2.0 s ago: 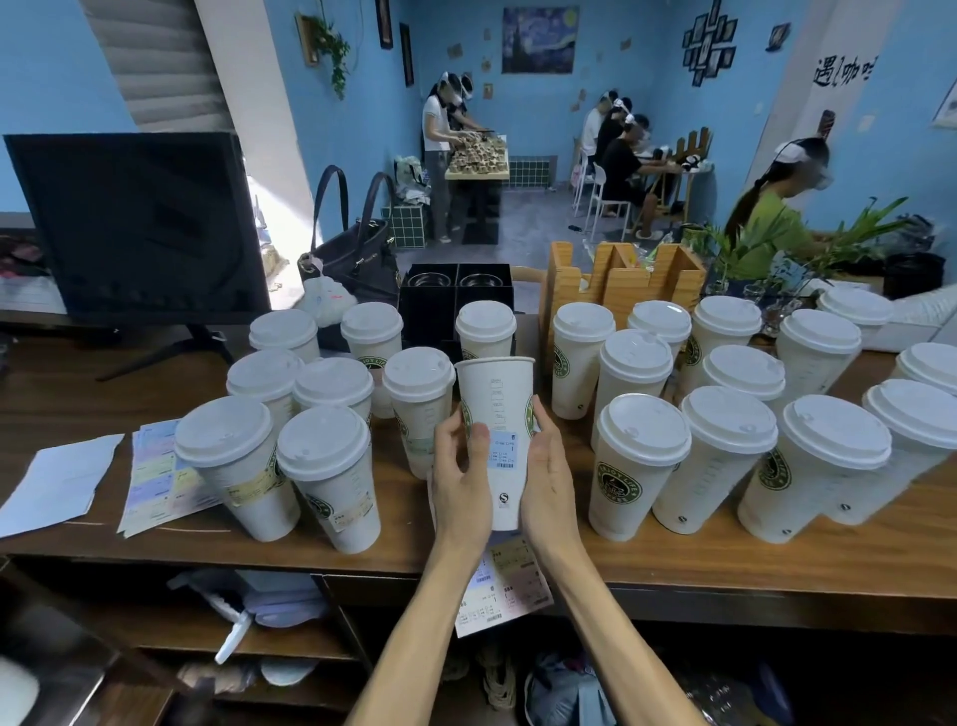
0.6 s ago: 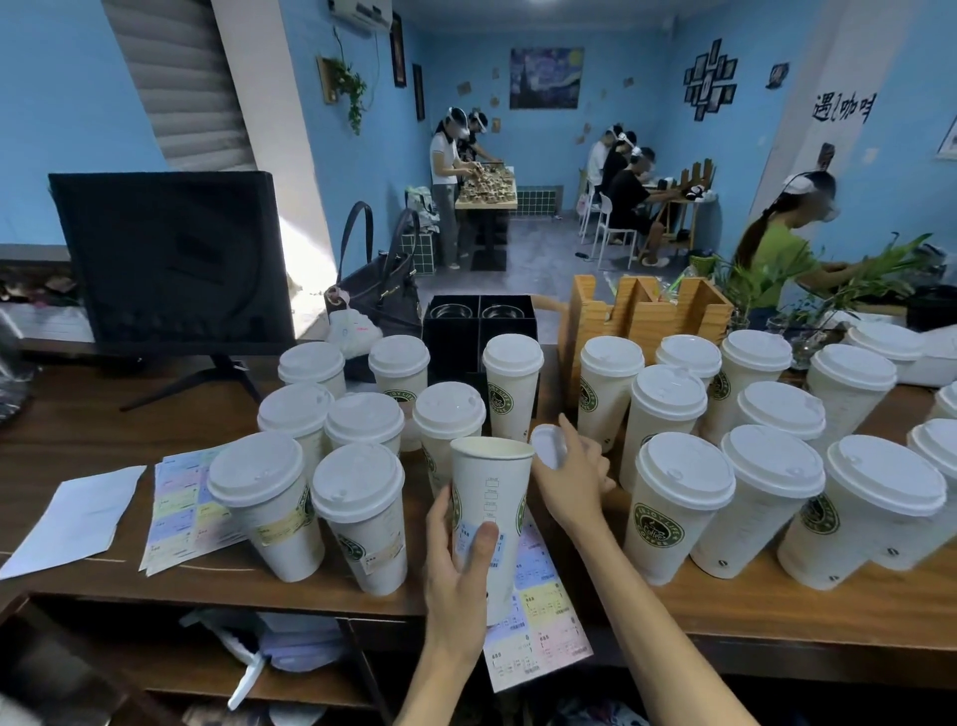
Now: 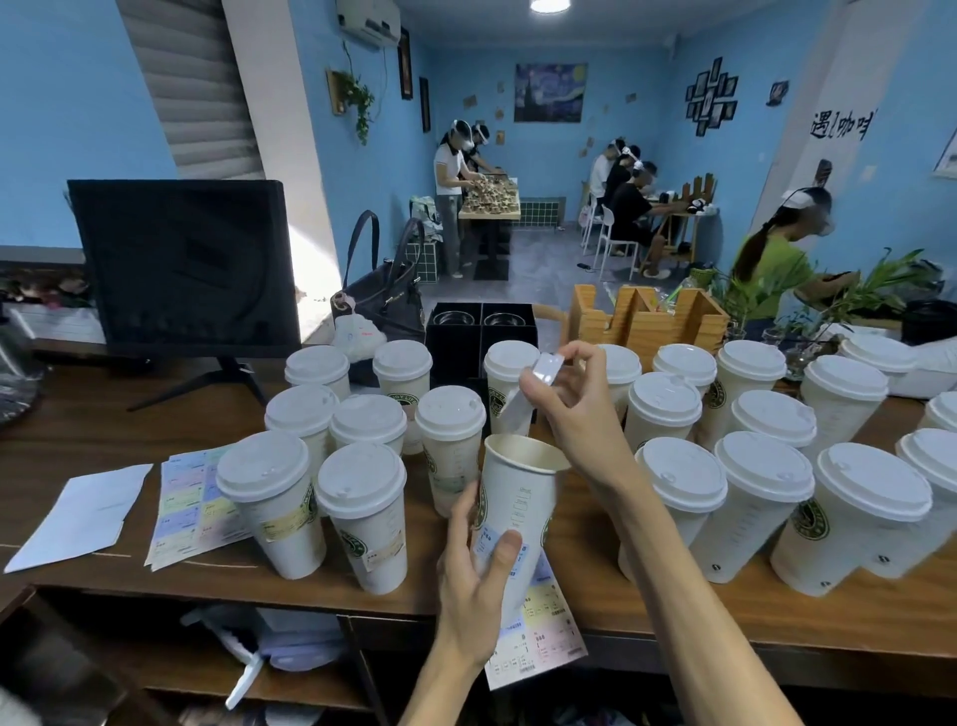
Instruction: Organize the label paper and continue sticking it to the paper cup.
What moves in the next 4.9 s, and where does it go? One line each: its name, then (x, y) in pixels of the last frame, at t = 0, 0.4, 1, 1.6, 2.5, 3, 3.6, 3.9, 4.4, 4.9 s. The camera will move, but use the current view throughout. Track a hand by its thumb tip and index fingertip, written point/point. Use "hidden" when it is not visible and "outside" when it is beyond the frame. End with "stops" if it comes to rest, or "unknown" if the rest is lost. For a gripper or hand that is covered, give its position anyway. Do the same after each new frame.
white paper cup with blue label: (514, 516) (501, 512) (512, 516) (526, 516) (459, 527) (478, 531) (480, 531) (478, 525) (469, 514) (462, 516)
white plastic cup lid: (529, 392) (514, 424) (515, 428) (531, 437) (457, 457) (476, 467) (476, 479) (473, 475) (466, 461) (456, 462)
sheet of colored labels: (532, 614) (532, 614) (532, 614) (532, 614) (511, 598) (557, 592) (576, 583) (587, 581) stops
left hand: (517, 529)/(479, 477) (498, 503)/(461, 457) (555, 539)/(494, 474) (573, 548)/(505, 474) (506, 546)/(436, 480) (525, 548)/(442, 483) (519, 553)/(437, 496) (514, 549)/(437, 497) (479, 561)/(419, 510) (493, 577)/(428, 530)
right hand: (510, 385)/(550, 360) (506, 437)/(509, 400) (474, 422)/(468, 414) (499, 442)/(483, 429) (486, 585)/(486, 546) (539, 578)/(546, 533) (544, 566)/(544, 527) (479, 576)/(504, 509) (475, 559)/(485, 521) (472, 561)/(479, 537)

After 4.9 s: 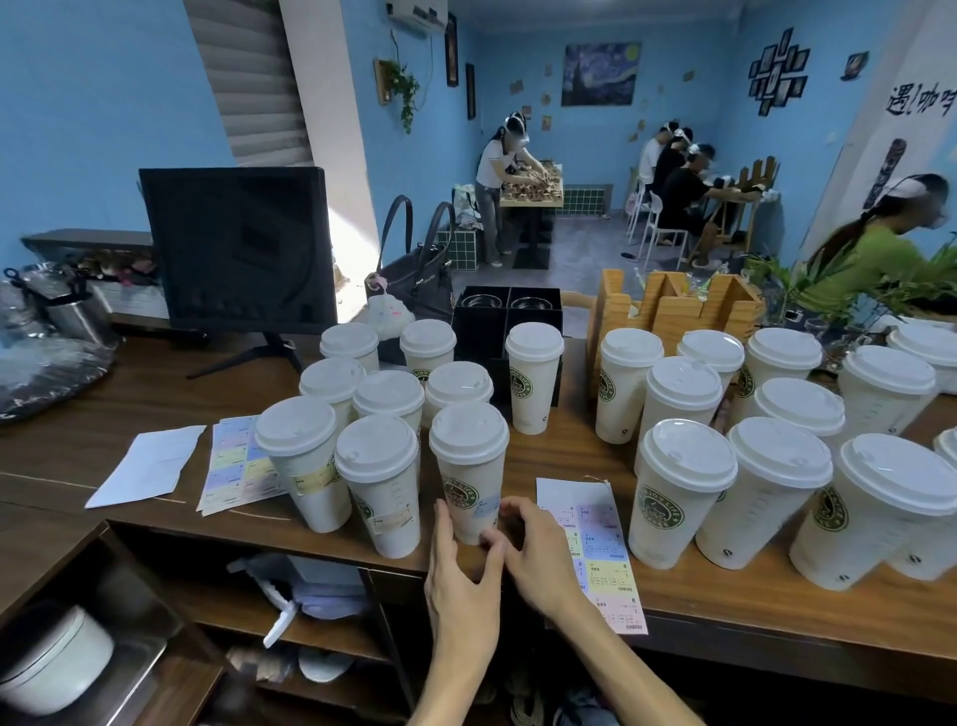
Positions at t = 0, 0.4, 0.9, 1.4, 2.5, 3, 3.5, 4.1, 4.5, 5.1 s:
sheet of colored labels: (588, 552) (580, 550) (575, 579) (569, 595) (577, 555) (598, 589) (610, 598) (608, 592) (604, 588) (616, 600)
left hand: (501, 543)/(441, 494) (536, 554)/(561, 541) (560, 570)/(559, 541) (562, 581)/(560, 539) (552, 532)/(564, 513) (570, 538)/(571, 521) (572, 536)/(574, 534) (576, 531)/(572, 532) (575, 537)/(576, 533) (578, 550)/(580, 546)
right hand: (483, 528)/(492, 507) (562, 534)/(550, 515) (582, 578)/(574, 536) (570, 588)/(574, 555) (588, 543)/(580, 536) (585, 550)/(573, 538) (589, 554)/(577, 548) (584, 558)/(571, 548) (585, 559)/(572, 546) (594, 566)/(581, 560)

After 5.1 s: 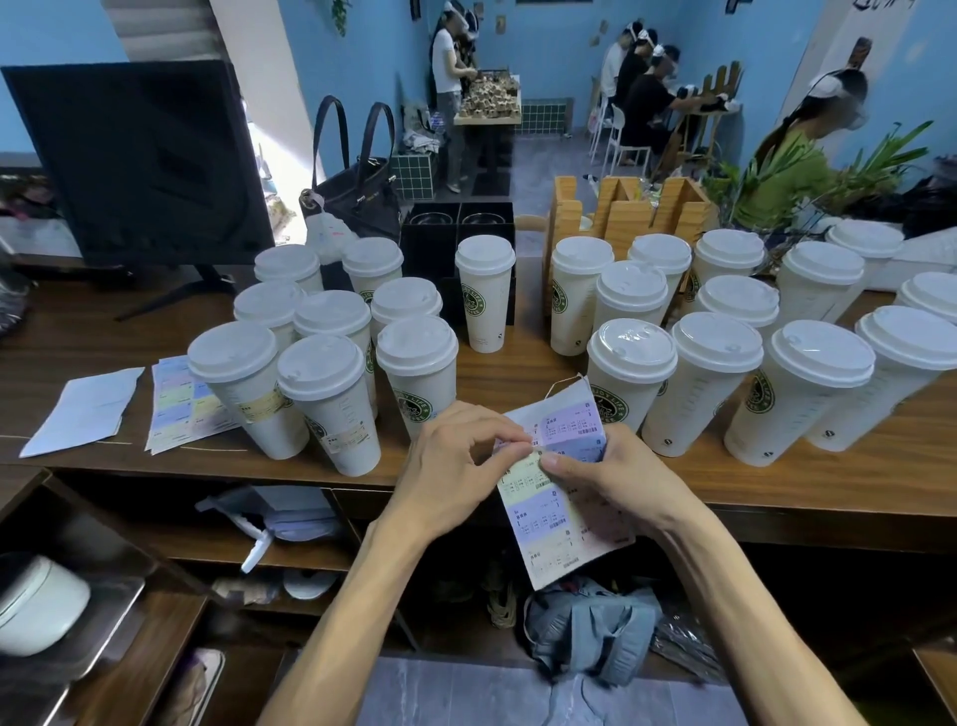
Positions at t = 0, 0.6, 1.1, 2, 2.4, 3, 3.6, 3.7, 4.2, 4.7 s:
sheet of colored labels: (561, 485) (568, 497) (575, 500) (552, 491) (545, 444) (536, 476) (533, 485) (529, 486) (532, 485) (522, 494)
left hand: (526, 445)/(528, 442) (529, 454)/(528, 455) (539, 453)/(533, 460) (528, 451)/(536, 412) (517, 423)/(512, 406) (521, 417)/(525, 412) (528, 415)/(522, 410) (523, 415)/(524, 408) (517, 411)/(528, 419) (517, 409)/(528, 424)
right hand: (542, 459)/(530, 454) (545, 468)/(535, 462) (543, 473)/(538, 466) (542, 465)/(529, 455) (538, 423)/(530, 411) (543, 416)/(528, 427) (549, 421)/(528, 436) (545, 418)/(526, 432) (536, 427)/(524, 428) (540, 433)/(526, 432)

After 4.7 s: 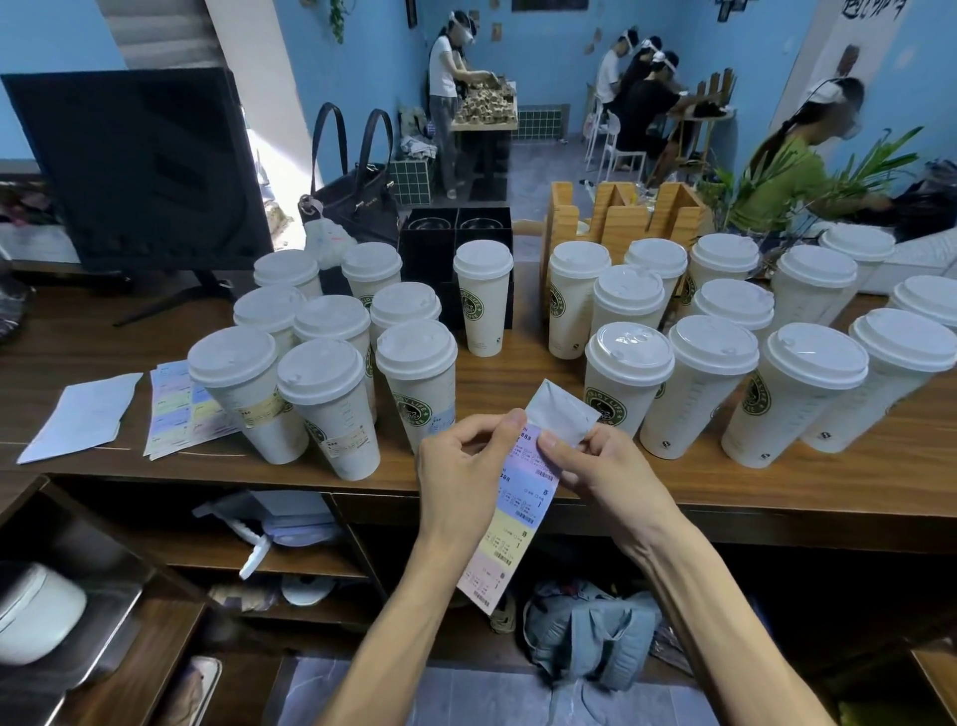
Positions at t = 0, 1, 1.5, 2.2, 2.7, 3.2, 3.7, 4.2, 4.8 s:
sheet of colored labels: (522, 497) (537, 490) (538, 482) (537, 483) (542, 490) (547, 496) (558, 507) (560, 497) (528, 483)
pink label sticker: hidden hidden hidden hidden hidden (511, 444) (521, 435) (504, 419) (491, 406)
left hand: (516, 412)/(527, 427) (519, 421)/(530, 417) (522, 425)/(524, 425) (515, 422)/(526, 428) (511, 420)/(526, 430) (525, 432)/(528, 434) (501, 429)/(507, 433) (485, 408)/(487, 414) (470, 402)/(474, 412)
right hand: (539, 435)/(526, 435) (536, 440)/(530, 432) (541, 435)/(534, 429) (536, 438)/(532, 435) (547, 441)/(537, 438) (551, 439)/(544, 445) (564, 445)/(560, 438) (559, 436)/(561, 417) (520, 442)/(526, 430)

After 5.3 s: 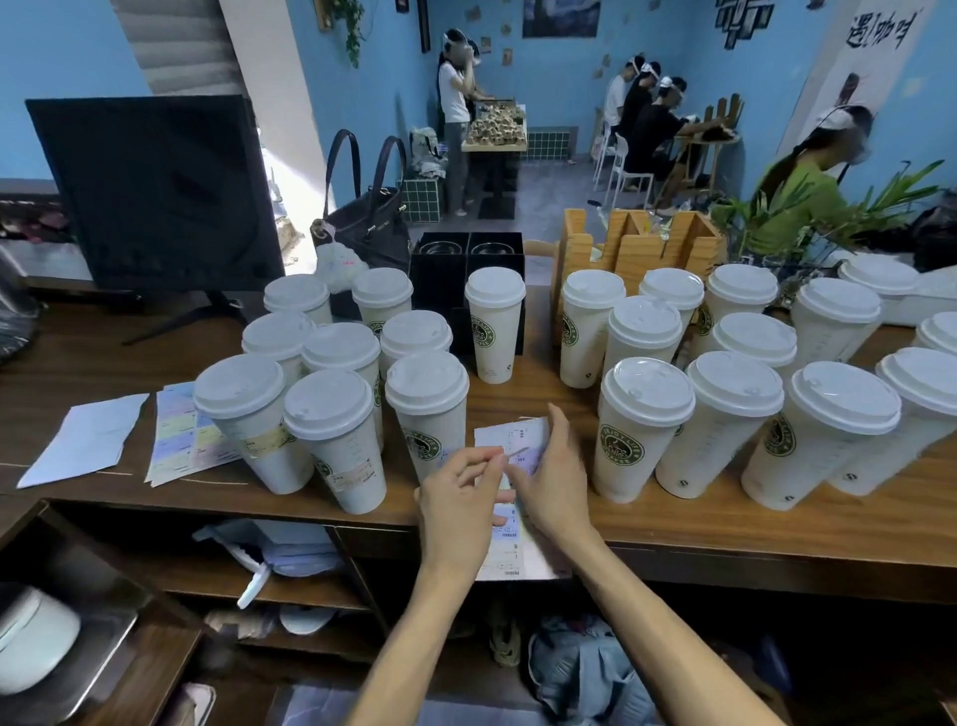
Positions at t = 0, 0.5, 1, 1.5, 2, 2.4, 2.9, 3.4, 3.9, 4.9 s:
pink label sticker: (513, 457) (518, 443) (520, 446) (535, 463) (523, 436) (500, 385) (509, 356) (475, 334) (471, 279) (501, 264)
lidded white paper cup with green logo: (495, 325) (495, 325) (495, 325) (495, 325) (495, 325) (495, 325) (495, 325) (489, 319) (491, 243) (537, 230)
lidded white paper cup with green logo: (414, 346) (414, 346) (414, 346) (414, 346) (414, 346) (414, 346) (414, 346) (414, 346) (414, 346) (482, 387)
left hand: (500, 457)/(502, 450) (497, 464)/(496, 444) (517, 458)/(489, 425) (523, 461)/(517, 461) (512, 433)/(512, 432) (483, 384)/(484, 391) (492, 360)/(492, 353) (454, 338)/(453, 333) (446, 279)/(447, 284) (481, 260)/(483, 259)
right hand: (509, 466)/(548, 413) (539, 451)/(526, 476) (525, 450)/(529, 454) (543, 458)/(543, 453) (540, 426)/(537, 424) (545, 380)/(543, 361) (483, 286)/(528, 242) (467, 324)/(496, 277) (467, 215)/(518, 165) (509, 187)/(559, 142)

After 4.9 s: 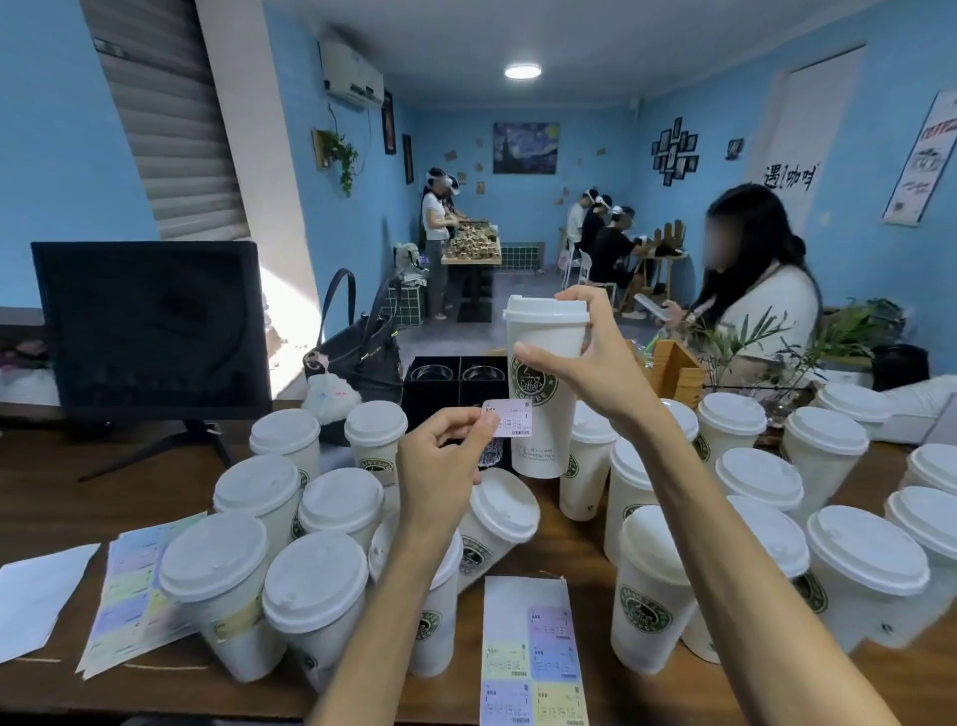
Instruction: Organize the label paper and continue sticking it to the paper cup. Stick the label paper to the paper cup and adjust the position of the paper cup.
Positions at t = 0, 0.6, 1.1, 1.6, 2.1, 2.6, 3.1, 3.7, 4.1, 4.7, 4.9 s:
pink label sticker: (507, 418) (540, 395) (558, 393) (532, 374) (518, 390) (481, 374) (440, 472) hidden hidden hidden hidden
lidded white paper cup with green logo: (543, 386) (545, 383) (567, 389) (553, 377) (530, 389) (492, 365) (445, 456) (428, 467) stops
lidded white paper cup with green logo: (484, 536) (551, 567) stops
left hand: (487, 413)/(489, 413) (532, 395)/(524, 394) (567, 391)/(512, 381) (532, 355)/(500, 321) (471, 359)/(467, 332) (395, 358)/(420, 333) (338, 415)/(368, 404) (345, 431)/(375, 421) (393, 437)/(417, 433) (477, 404)/(497, 395) (528, 389)/(549, 382)
right hand: (515, 349)/(558, 305) (531, 340)/(558, 301) (544, 341)/(569, 302) (539, 353)/(585, 285) (554, 351)/(565, 298) (489, 345)/(550, 276) (440, 467)/(475, 400) (428, 498)/(456, 431) (427, 494)/(484, 417) (524, 387)/(557, 336) (583, 375)/(614, 320)

